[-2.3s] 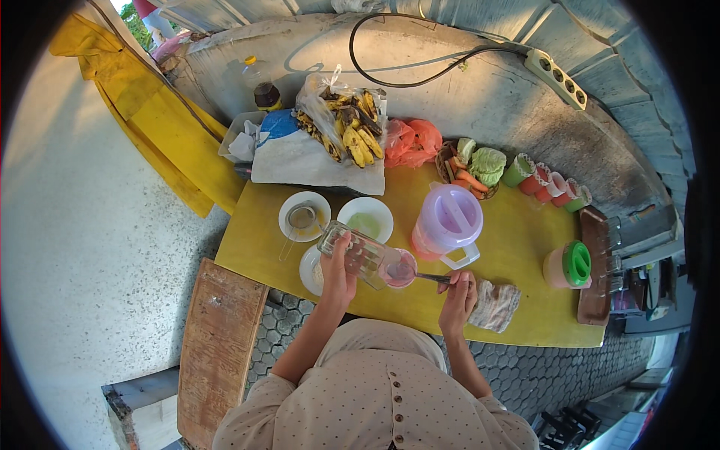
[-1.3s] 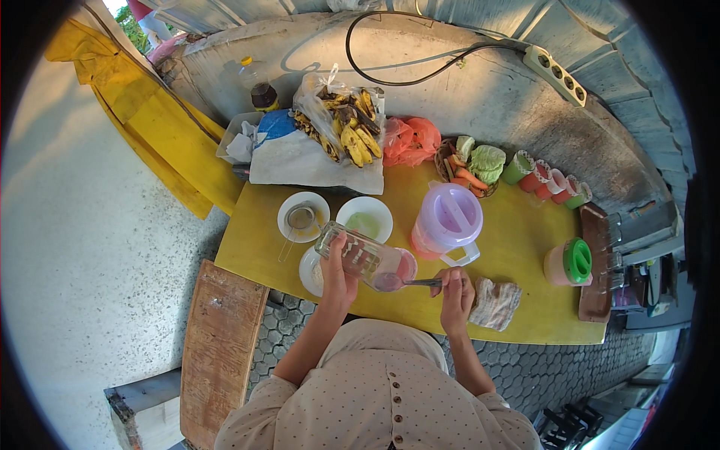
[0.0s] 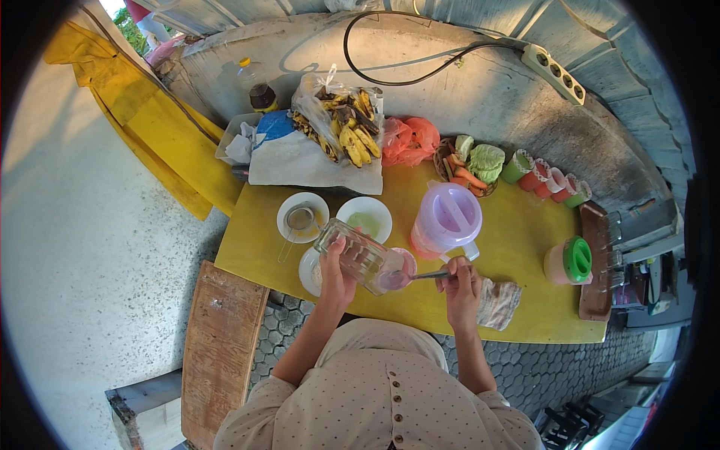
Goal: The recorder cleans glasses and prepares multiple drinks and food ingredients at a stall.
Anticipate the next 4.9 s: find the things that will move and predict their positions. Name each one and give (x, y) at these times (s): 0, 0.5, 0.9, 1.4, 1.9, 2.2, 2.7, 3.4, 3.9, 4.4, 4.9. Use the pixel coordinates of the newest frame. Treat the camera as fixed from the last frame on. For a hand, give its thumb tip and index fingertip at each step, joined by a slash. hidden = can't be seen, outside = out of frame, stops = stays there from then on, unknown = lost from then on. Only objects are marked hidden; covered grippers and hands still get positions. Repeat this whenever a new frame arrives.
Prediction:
clear drinking glass: (358, 255) (357, 251) (354, 255) (354, 255) (357, 254) (356, 252) (332, 251) (356, 255) stops
metal spoon with pink coating: (419, 277) (406, 284) (421, 274) (422, 277) (425, 271) (422, 268) (413, 275) (419, 270) stops
left hand: (341, 238)/(346, 228) (328, 235)/(342, 226) (326, 239)/(339, 231) (325, 236)/(337, 230) (324, 237)/(339, 231) (330, 235)/(337, 229) (304, 236)/(304, 228) (335, 233)/(338, 233) stops
right hand: (465, 260)/(455, 269) (459, 272)/(446, 282) (466, 277)/(450, 286) (463, 282)/(448, 291) (468, 279)/(452, 287) (473, 273)/(456, 282) (429, 270)/(424, 277) (461, 275)/(447, 282) (458, 270)/(445, 281) (458, 267)/(445, 278) (459, 264)/(446, 274)

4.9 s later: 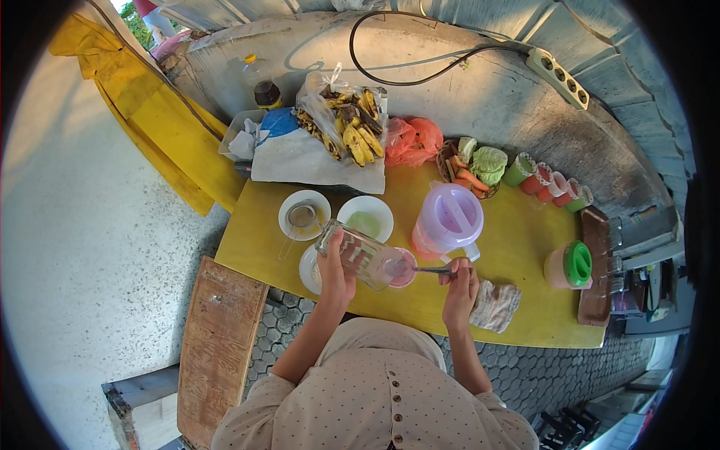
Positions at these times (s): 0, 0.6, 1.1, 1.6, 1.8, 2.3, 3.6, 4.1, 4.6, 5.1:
clear drinking glass: (359, 255) (357, 253) (358, 253) (357, 252) (357, 254) (340, 247) (355, 252) stops
metal spoon with pink coating: (420, 269) (416, 268) (413, 271) (412, 272) (414, 274) (426, 266) (404, 279) (408, 273) stops
left hand: (336, 230)/(342, 228) (334, 231)/(339, 230) (335, 232)/(339, 231) (334, 230)/(338, 230) (334, 230)/(338, 230) (315, 233)/(315, 232) (334, 233)/(339, 231) stops
right hand: (460, 264)/(447, 274) (462, 275)/(447, 284) (459, 273)/(445, 283) (456, 276)/(442, 286) (449, 278)/(437, 287) (457, 265)/(444, 273) (452, 270)/(439, 281) (456, 265)/(443, 276) (458, 272)/(444, 283) (449, 277)/(437, 286)

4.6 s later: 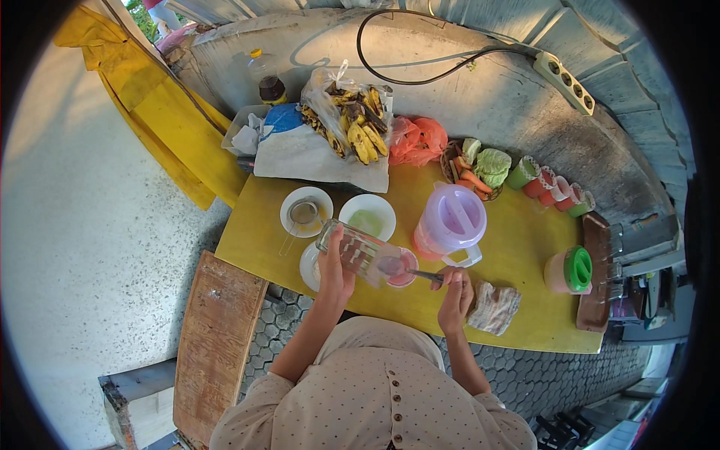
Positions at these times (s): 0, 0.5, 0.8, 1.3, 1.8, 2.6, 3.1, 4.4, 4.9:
clear drinking glass: (358, 252) (358, 252) (336, 248) (345, 248) (357, 251) (363, 251) stops
metal spoon with pink coating: (412, 271) (411, 272) (417, 269) (434, 265) (404, 289) (401, 287) (413, 270) (428, 270) (424, 269)
left hand: (335, 228)/(343, 229) (335, 228)/(342, 232) (313, 228)/(316, 229) (324, 229)/(325, 230) (334, 228)/(337, 228) (342, 227)/(346, 228) (342, 229)/(348, 228) (344, 230)/(350, 228) (337, 229)/(346, 229)
right hand: (459, 274)/(445, 284) (450, 278)/(438, 287) (446, 269)/(436, 277) (470, 270)/(457, 277) (447, 285)/(434, 293) (446, 282)/(436, 290) (458, 271)/(445, 280) (465, 271)/(452, 280) (459, 275)/(446, 285)

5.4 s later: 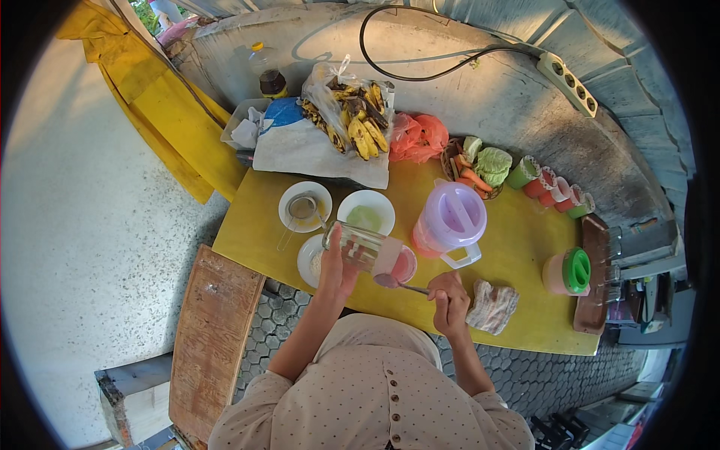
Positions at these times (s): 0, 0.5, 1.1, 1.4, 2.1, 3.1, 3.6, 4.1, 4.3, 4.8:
clear drinking glass: (363, 247) (332, 239) (253, 230) (246, 214) (252, 218) (254, 214) (262, 215) (261, 217) (264, 217) (285, 217)
metal spoon with pink coating: (405, 286) (415, 272) stops
small metal strainer: (300, 208) (300, 208) (300, 208) (300, 208) (358, 222) (361, 216) stops
metal spoon with yellow coating: (318, 215) (318, 215) (318, 215) (318, 215) (318, 215) (314, 213) (324, 218) (305, 226) (308, 222) (316, 211)
left hand: (335, 226)/(346, 227) (296, 231)/(320, 230) (223, 232)/(240, 234) (221, 219)/(236, 219) (220, 226)/(258, 226) (243, 214)/(258, 218) (253, 217)/(264, 222) (259, 221)/(261, 219) (263, 223)/(263, 219) (284, 221)/(285, 223)
right hand: (433, 289)/(431, 295) (434, 272)/(431, 276) (417, 266)/(438, 255) (316, 253)/(327, 246) (350, 262)/(347, 260) (330, 227)/(332, 226) (341, 233)/(343, 237) (320, 242)/(322, 244) (324, 239)/(326, 241) (334, 231)/(338, 233)

